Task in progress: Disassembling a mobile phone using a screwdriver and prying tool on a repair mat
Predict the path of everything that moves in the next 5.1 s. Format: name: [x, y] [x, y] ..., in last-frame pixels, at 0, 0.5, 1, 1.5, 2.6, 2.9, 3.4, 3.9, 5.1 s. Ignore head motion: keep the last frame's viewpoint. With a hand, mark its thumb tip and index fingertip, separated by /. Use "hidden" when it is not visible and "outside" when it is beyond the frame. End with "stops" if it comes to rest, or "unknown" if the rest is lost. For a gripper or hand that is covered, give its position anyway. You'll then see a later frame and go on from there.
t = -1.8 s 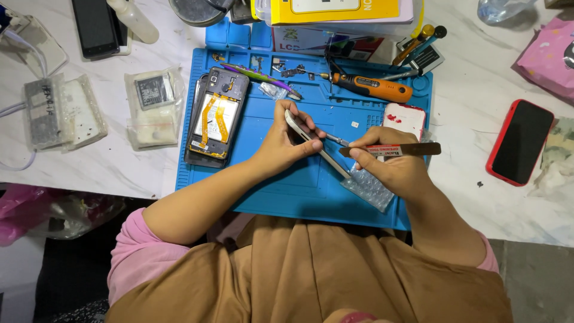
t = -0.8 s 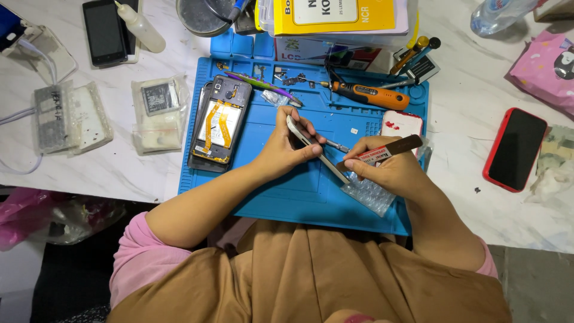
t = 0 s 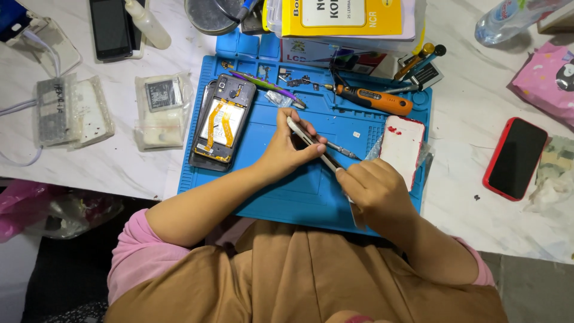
white phone with exposed back: [315, 148] [313, 147] [310, 144] [308, 142] [310, 138] [317, 141] [321, 153] [321, 158] [320, 169]
flat metal prying tool: [353, 208] [353, 187] [360, 160] [341, 172] [367, 163] [378, 137] [379, 152] [374, 134] [352, 129]
black and silver precision screwdriver: [346, 153] [346, 153] hidden hidden hidden hidden hidden hidden [380, 143]
left hand: [324, 148]/[300, 120] [321, 148]/[296, 117] [321, 148]/[295, 118] [322, 148]/[296, 115] [307, 134]/[294, 103] [327, 146]/[323, 128] [327, 158]/[323, 139] [330, 160]/[324, 142] [317, 154]/[324, 151]
right hand: [345, 175]/[337, 175] [342, 166]/[339, 171] [330, 157]/[335, 148] [329, 159]/[331, 161] [343, 149]/[347, 147] [358, 136]/[367, 137] [352, 144]/[360, 144] [354, 140]/[360, 133] [379, 153]/[386, 144]

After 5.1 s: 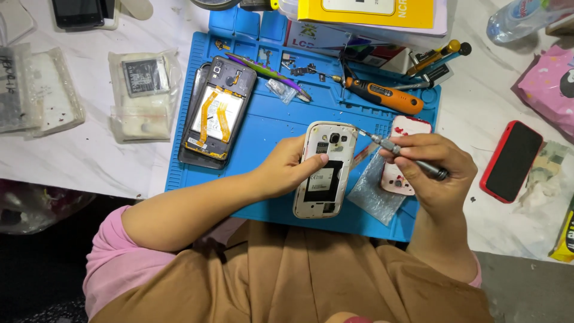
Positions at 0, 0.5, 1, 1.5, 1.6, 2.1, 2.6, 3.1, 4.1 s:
black and silver precision screwdriver: [404, 154] [371, 158] [369, 159] [369, 165] [371, 166] [364, 165] [365, 166] [358, 179] [365, 167]
left hand: [324, 156]/[329, 151] [320, 146]/[325, 145] [322, 155]/[326, 150] [325, 161]/[329, 149] [325, 158]/[326, 153] [320, 150]/[318, 157] [322, 151]/[321, 158] [324, 152]/[318, 162] [324, 151]/[321, 158]
right hand: [395, 160]/[403, 152] [369, 162]/[364, 152] [372, 160]/[361, 148] [384, 166]/[363, 161] [379, 168]/[360, 162] [364, 168]/[356, 153] [369, 170]/[361, 158] [368, 184]/[350, 173] [379, 171]/[360, 154]

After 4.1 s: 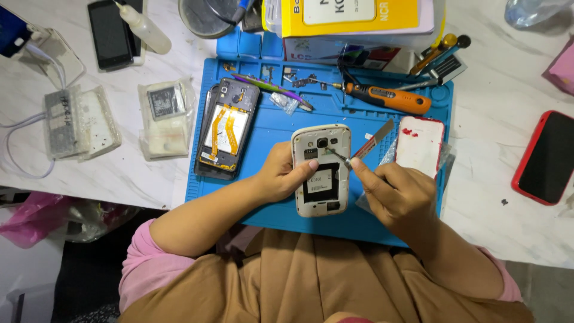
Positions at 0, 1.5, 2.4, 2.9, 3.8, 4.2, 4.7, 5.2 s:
black and silver precision screwdriver: [358, 170] [377, 177] [369, 176] [367, 176] [368, 177] [367, 175] [371, 177] [370, 166]
left hand: [318, 157]/[317, 164] [320, 170]/[325, 169] [328, 179]/[333, 147] [324, 176]/[327, 146] [324, 175]/[330, 148] [322, 174]/[330, 148] [323, 172]/[328, 151] [315, 153]/[315, 159]
right hand: [373, 173]/[350, 157] [392, 166]/[365, 173] [365, 175]/[354, 163] [357, 179]/[359, 174] [357, 181]/[366, 165] [360, 177]/[368, 168] [353, 178]/[368, 163] [366, 165]/[366, 159]

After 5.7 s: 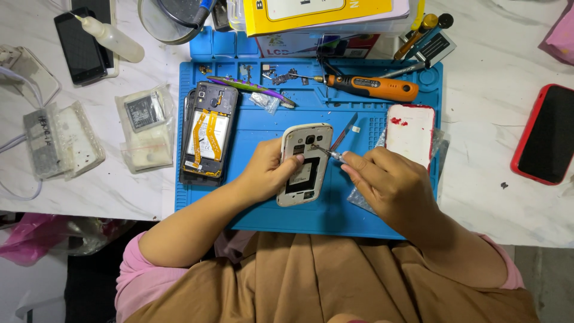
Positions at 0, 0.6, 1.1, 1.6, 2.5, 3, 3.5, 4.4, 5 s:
black and silver precision screwdriver: [350, 162] [353, 164] [354, 165] [360, 170] [353, 170] [355, 170] [357, 155] [351, 159] [352, 165]
left hand: [300, 154]/[299, 161] [312, 177]/[316, 124] [315, 182]/[316, 125] [315, 188]/[315, 123] [314, 193]/[309, 119] [312, 193]/[311, 120] [271, 122]/[330, 123] [275, 142]/[315, 113] [300, 164]/[316, 117]
right hand: [351, 165]/[341, 152] [349, 165]/[343, 161] [349, 159]/[355, 174] [342, 168]/[351, 166] [337, 174]/[344, 159] [338, 168]/[348, 162] [349, 155]/[350, 146] [354, 162]/[342, 154] [347, 167]/[349, 161]

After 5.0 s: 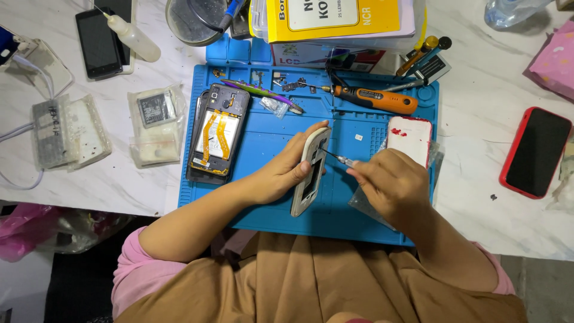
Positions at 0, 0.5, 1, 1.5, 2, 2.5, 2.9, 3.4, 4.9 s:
white phone with exposed back: [311, 171] [311, 176] [312, 175] [312, 173] [312, 165] [307, 155] [310, 159] [311, 164] [324, 173]
black and silver precision screwdriver: [358, 167] [360, 170] [358, 166] [361, 163] [360, 160] [367, 155] [356, 158] [352, 160] [372, 161]
left hand: [311, 163]/[326, 121] [311, 163]/[328, 124] [311, 165]/[327, 124] [308, 163]/[327, 123] [300, 154]/[322, 115] [270, 116]/[327, 126] [273, 121]/[331, 132] [273, 125]/[332, 141] [320, 153]/[325, 131]
right hand: [353, 169]/[355, 164] [348, 167]/[358, 164] [353, 161]/[357, 158] [351, 163]/[357, 161] [350, 160]/[360, 154] [356, 155]/[363, 147] [351, 159]/[352, 151] [353, 161]/[351, 153] [371, 159]/[401, 130]

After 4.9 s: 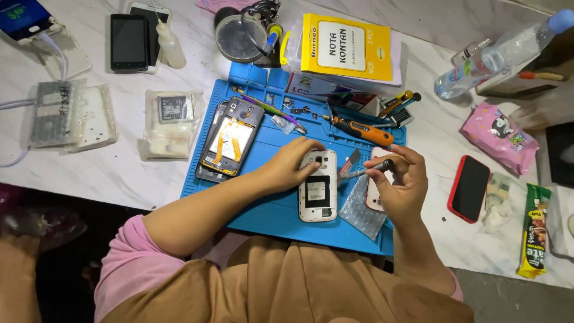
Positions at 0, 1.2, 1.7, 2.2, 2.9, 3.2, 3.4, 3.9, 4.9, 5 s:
black and silver precision screwdriver: [370, 170] [338, 157] [332, 153] [331, 156] [315, 159] [313, 150] [307, 152] [314, 153] [309, 160] [309, 160]
smartphone in red case: [469, 188] [469, 188] [469, 188] [469, 188] [469, 188] [466, 181] [466, 182] [457, 180] [462, 177] [462, 177]
left hand: [319, 165]/[324, 148] [325, 158]/[330, 155] [327, 158]/[335, 153] [331, 160]/[337, 156] [327, 158]/[317, 155] [315, 157]/[322, 156] [317, 160]/[318, 157] [314, 160]/[319, 157] [323, 162]/[324, 158] [324, 162]/[324, 158]
right hand: [369, 168]/[393, 147] [330, 156]/[343, 154] [332, 154]/[340, 149] [328, 158]/[335, 154] [396, 148]/[410, 127] [448, 172]/[485, 169] [453, 170]/[484, 171] [449, 200]/[491, 168] [481, 190]/[459, 179] [473, 191]/[454, 181]

